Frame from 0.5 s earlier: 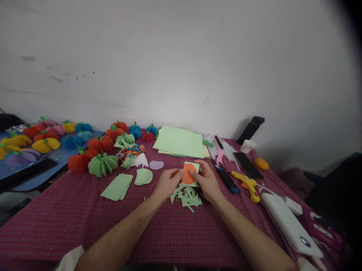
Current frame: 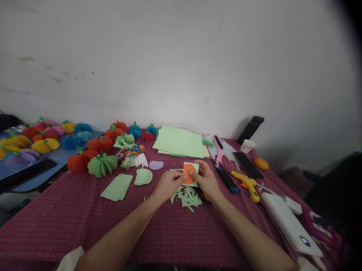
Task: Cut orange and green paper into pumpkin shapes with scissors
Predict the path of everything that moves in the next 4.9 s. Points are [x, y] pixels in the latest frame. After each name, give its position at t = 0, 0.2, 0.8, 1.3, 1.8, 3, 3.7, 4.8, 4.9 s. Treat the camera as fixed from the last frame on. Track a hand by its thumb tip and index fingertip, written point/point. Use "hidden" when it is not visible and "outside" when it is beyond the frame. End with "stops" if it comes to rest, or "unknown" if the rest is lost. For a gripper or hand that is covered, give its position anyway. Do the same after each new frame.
orange paper template with folded green paper: [190, 174] [187, 177] [178, 167] [179, 167] [179, 167] [183, 173] [181, 187] [172, 165] [170, 163]
left hand: [186, 177]/[187, 183] [185, 174]/[187, 178] [176, 164]/[179, 169] [176, 165]/[179, 169] [176, 165]/[179, 169] [186, 175]/[187, 171] [183, 193]/[179, 193] [177, 168]/[178, 167] [174, 165]/[174, 164]
right hand: [191, 172]/[195, 163] [188, 174]/[191, 165] [188, 175]/[187, 168] [188, 175]/[186, 168] [188, 174]/[187, 168] [189, 174]/[192, 165] [186, 187]/[185, 176] [197, 176]/[195, 173] [201, 182]/[198, 179]

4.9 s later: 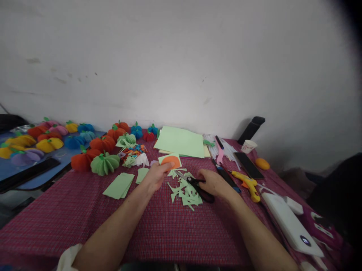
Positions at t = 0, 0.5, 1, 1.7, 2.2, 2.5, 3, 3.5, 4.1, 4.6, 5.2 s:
orange paper template with folded green paper: [171, 162] [164, 157] [162, 155] [161, 156] [163, 157] stops
black-handled scissors: [194, 183] [194, 183] [198, 164] [179, 172] [178, 172] [178, 172] [178, 172] [178, 171] [179, 171] [181, 171] [182, 171]
left hand: [175, 164]/[175, 163] [169, 158]/[166, 157] [165, 157]/[163, 156] [166, 156]/[164, 157] [168, 158]/[167, 156] stops
right hand: [201, 182]/[198, 178] [206, 190]/[201, 179] [197, 180]/[193, 171] [183, 187]/[179, 178] [182, 183]/[178, 180] [182, 183]/[179, 179] [182, 183]/[179, 179] [183, 183]/[179, 179] [184, 183]/[179, 178] [186, 184]/[182, 180] [188, 184]/[183, 179]

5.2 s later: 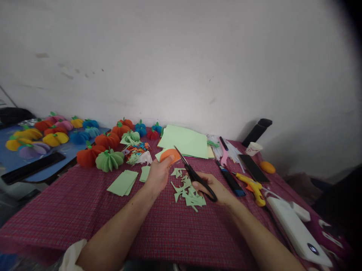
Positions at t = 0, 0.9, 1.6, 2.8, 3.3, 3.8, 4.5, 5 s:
orange paper template with folded green paper: [170, 156] [172, 158] [173, 159] [173, 158] [175, 161] stops
left hand: [174, 157]/[173, 155] [177, 160]/[177, 157] [178, 160]/[178, 159] [178, 159]/[179, 158] [181, 163]/[183, 161] stops

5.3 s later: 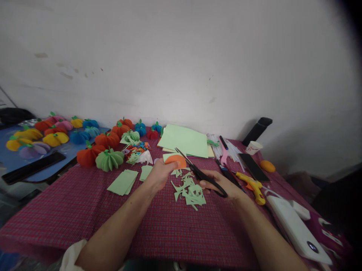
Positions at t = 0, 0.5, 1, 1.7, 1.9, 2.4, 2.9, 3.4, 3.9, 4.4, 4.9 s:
orange paper template with folded green paper: [175, 161] [176, 163] [178, 164] [179, 167] [180, 168] [183, 174] [187, 183] [188, 187] [189, 186] [189, 186] [194, 171]
black-handled scissors: [197, 172] [200, 173] [202, 173] [207, 177] [210, 179] [225, 160] [198, 170] [196, 173] [196, 174] [197, 173] [210, 162]
left hand: [180, 163]/[181, 162] [181, 165]/[183, 163] [182, 167]/[184, 165] [182, 171]/[184, 168] [183, 172]/[186, 169] [184, 178]/[187, 178] [188, 190]/[188, 189] [189, 193]/[186, 192] [188, 193]/[185, 191] [190, 192]/[189, 191] [199, 178]/[198, 171]
right hand: [200, 183]/[193, 180] [204, 184]/[195, 178] [208, 186]/[198, 178] [211, 189]/[201, 180] [217, 192]/[204, 183] [219, 173]/[217, 161] [194, 189]/[195, 172] [193, 191]/[193, 176] [193, 191]/[193, 177] [194, 190]/[193, 176] [199, 176]/[204, 166]

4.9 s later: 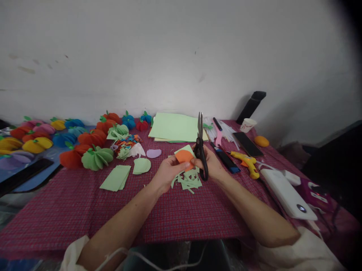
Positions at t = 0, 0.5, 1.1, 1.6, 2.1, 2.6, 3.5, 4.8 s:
orange paper template with folded green paper: [184, 157] [183, 159] [172, 153] [151, 143] [153, 144] [161, 148] [165, 151] [164, 150]
black-handled scissors: [200, 146] [198, 147] [229, 150] [185, 162] [182, 165] [184, 163] stops
left hand: [190, 164]/[190, 157] [188, 161]/[188, 159] [176, 153]/[177, 150] [154, 142]/[153, 139] [157, 142]/[155, 139] [166, 147]/[165, 144] [169, 149]/[168, 147] [169, 149]/[167, 146]
right hand: [190, 162]/[195, 151] [188, 164]/[192, 152] [205, 156]/[210, 143] [188, 174]/[182, 174] [185, 176]/[180, 177] [184, 174]/[179, 172] [183, 174]/[179, 170] [183, 173]/[180, 169]

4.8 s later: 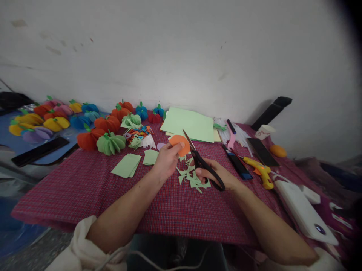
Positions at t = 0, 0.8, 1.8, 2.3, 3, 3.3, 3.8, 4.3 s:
orange paper template with folded green paper: [180, 145] [180, 144] [183, 148] [184, 149] stops
black-handled scissors: [198, 158] [200, 158] [203, 159] [203, 159] [204, 159] [203, 158] [205, 159] [208, 160]
left hand: [185, 144]/[183, 140] [185, 144]/[184, 141] [189, 148]/[188, 145] [190, 150]/[190, 148] [191, 151]/[190, 149] stops
right hand: [197, 171]/[192, 166] [198, 170]/[194, 167] [203, 171]/[197, 167] [204, 171]/[198, 166] [205, 172]/[198, 167] [205, 171]/[198, 168] [207, 172]/[200, 169] [210, 173]/[204, 170]

